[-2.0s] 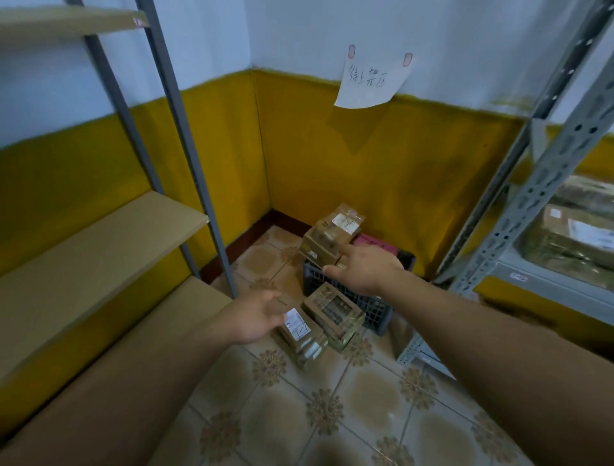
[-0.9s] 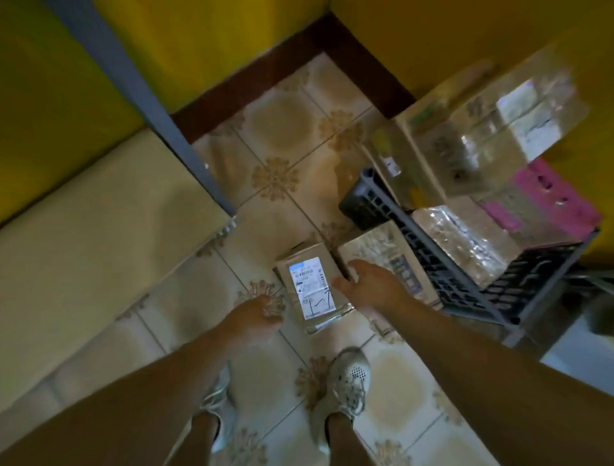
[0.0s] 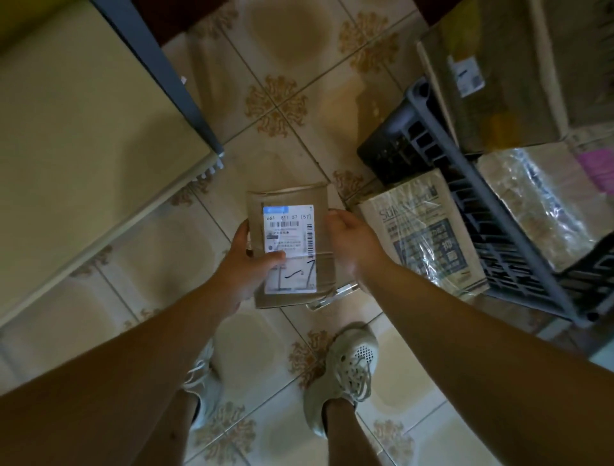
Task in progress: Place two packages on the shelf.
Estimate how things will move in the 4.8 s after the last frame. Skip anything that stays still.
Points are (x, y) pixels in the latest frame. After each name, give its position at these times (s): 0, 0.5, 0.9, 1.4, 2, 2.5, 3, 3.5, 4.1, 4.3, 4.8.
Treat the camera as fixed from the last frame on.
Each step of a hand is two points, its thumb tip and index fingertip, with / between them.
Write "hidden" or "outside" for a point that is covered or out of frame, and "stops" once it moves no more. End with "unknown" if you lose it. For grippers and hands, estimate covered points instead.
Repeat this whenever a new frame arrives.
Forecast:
small cardboard box with blue-cornered label marked 1-7: (291, 247) (242, 251) (248, 250) (247, 246) hidden hidden hidden hidden hidden hidden hidden
left hand: (285, 258)/(269, 226) (229, 261)/(210, 231) (238, 258)/(213, 227) (236, 252)/(214, 218) unknown
right hand: (329, 213)/(314, 219) (320, 250)/(343, 224) (309, 266)/(348, 224) (316, 259)/(352, 227) unknown

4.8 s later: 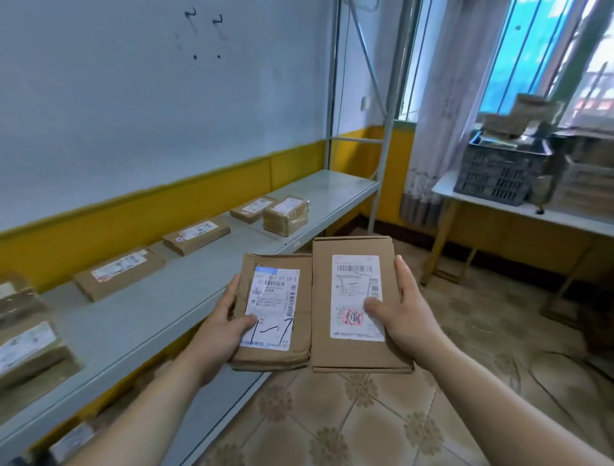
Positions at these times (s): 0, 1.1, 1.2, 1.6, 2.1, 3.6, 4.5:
small cardboard box with blue-cornered label marked 1-7: (273, 309) (392, 212) (389, 209) (381, 205) (365, 228) (327, 275) (327, 273)
flat cardboard box with red-stamped label marked 1-7: (358, 303) (420, 223) (416, 221) (402, 213) (378, 225) (337, 270) (324, 253)
left hand: (253, 315)/(240, 272) (370, 227)/(360, 212) (369, 225)/(359, 211) (365, 220)/(355, 211) (355, 241)/(341, 237) (325, 275)/(312, 274) (327, 273)/(311, 274)
right hand: (367, 299)/(400, 252) (428, 213)/(438, 197) (423, 211)/(432, 196) (406, 203)/(410, 191) (381, 215)/(377, 207) (345, 271)/(332, 270) (319, 258)/(319, 253)

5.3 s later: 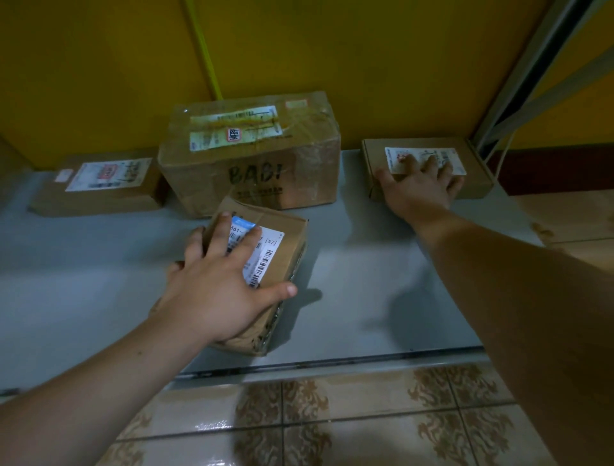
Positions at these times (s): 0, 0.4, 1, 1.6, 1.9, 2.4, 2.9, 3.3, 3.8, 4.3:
small cardboard box with blue-cornered label marked 1-7: (251, 271) (239, 281) (3, 324) outside outside outside outside stops
left hand: (294, 283)/(258, 218) (294, 281)/(260, 220) (64, 352)/(85, 276) (61, 305)/(49, 242) (72, 307)/(73, 251) (15, 328)/(50, 256) (22, 318)/(67, 233) unknown
right hand: (382, 169)/(409, 155) (342, 249)/(370, 217) (207, 324)/(242, 271) (199, 322)/(235, 269) (200, 320)/(234, 270) (201, 321)/(235, 272) (172, 328)/(257, 254) unknown

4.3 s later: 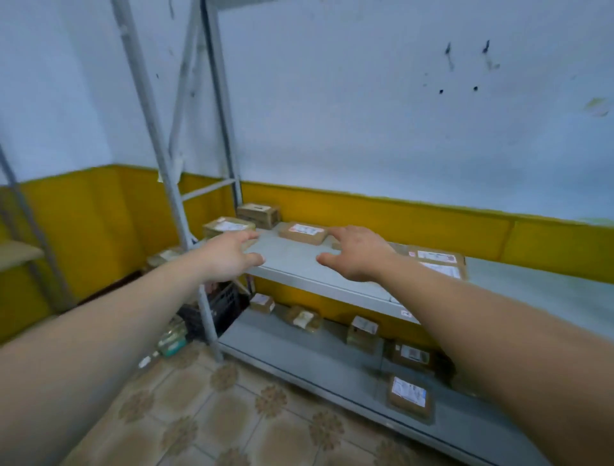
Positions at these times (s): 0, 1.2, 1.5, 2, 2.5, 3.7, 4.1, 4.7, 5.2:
tape-wrapped cardboard box marked 1-4: hidden (168, 259) (168, 259) (168, 259) (168, 259) (166, 255) (150, 260) (103, 299) (114, 328)
left hand: (267, 254)/(261, 230) (80, 253)/(69, 244) (75, 248)/(67, 242) (98, 233)/(94, 229) (111, 229)/(114, 229) (156, 254)/(156, 253) (139, 261)/(141, 260) (94, 300)/(94, 299) (107, 326)/(105, 327)
right hand: (315, 253)/(327, 225) (127, 251)/(136, 241) (112, 247)/(121, 240) (125, 238)/(131, 233) (131, 234)/(142, 235) (161, 262)/(170, 261) (142, 268)/(153, 266) (124, 308)/(137, 310) (133, 346)/(151, 341)

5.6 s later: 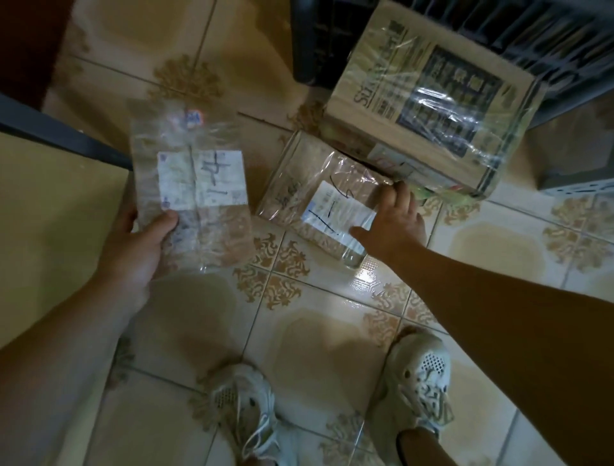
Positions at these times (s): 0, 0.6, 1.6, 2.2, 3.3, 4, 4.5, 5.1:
tape-wrapped cardboard box marked 1-4: (192, 187) (217, 228) (235, 249) (231, 167) hidden hidden hidden hidden
tape-wrapped cardboard box marked 1-6: (324, 197) (315, 225) (323, 235) (328, 267) (328, 267) hidden hidden hidden
left hand: (175, 209)/(163, 198) (209, 247)/(192, 234) (222, 264)/(208, 258) (203, 198)/(191, 182) unknown
right hand: (349, 228)/(390, 184) (321, 229)/(347, 213) (332, 250)/(346, 233) (284, 215)/(311, 195) unknown

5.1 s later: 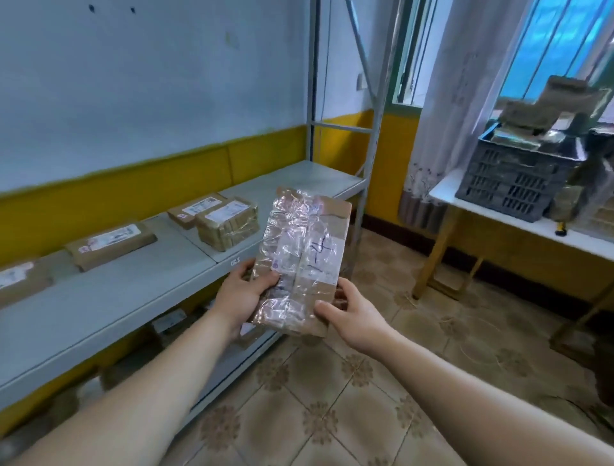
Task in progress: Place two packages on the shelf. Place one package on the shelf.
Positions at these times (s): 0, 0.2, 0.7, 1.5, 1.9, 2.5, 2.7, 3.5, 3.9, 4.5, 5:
tape-wrapped cardboard box marked 1-4: (301, 261) (235, 258) (21, 302) (4, 340) (10, 333) outside outside outside outside outside outside
left hand: (278, 274)/(263, 261) (213, 274)/(199, 265) outside outside (29, 326)/outside (20, 314)/outside (27, 302)/outside (27, 299)/outside (23, 298)/outside outside unknown
right hand: (315, 298)/(326, 277) (251, 289)/(266, 266) (40, 319)/(76, 290) (75, 320)/(84, 296) (92, 309)/(98, 288) (105, 301)/(113, 280) (105, 301)/(113, 281) (103, 303)/(107, 284) (100, 300)/(107, 284) outside unknown

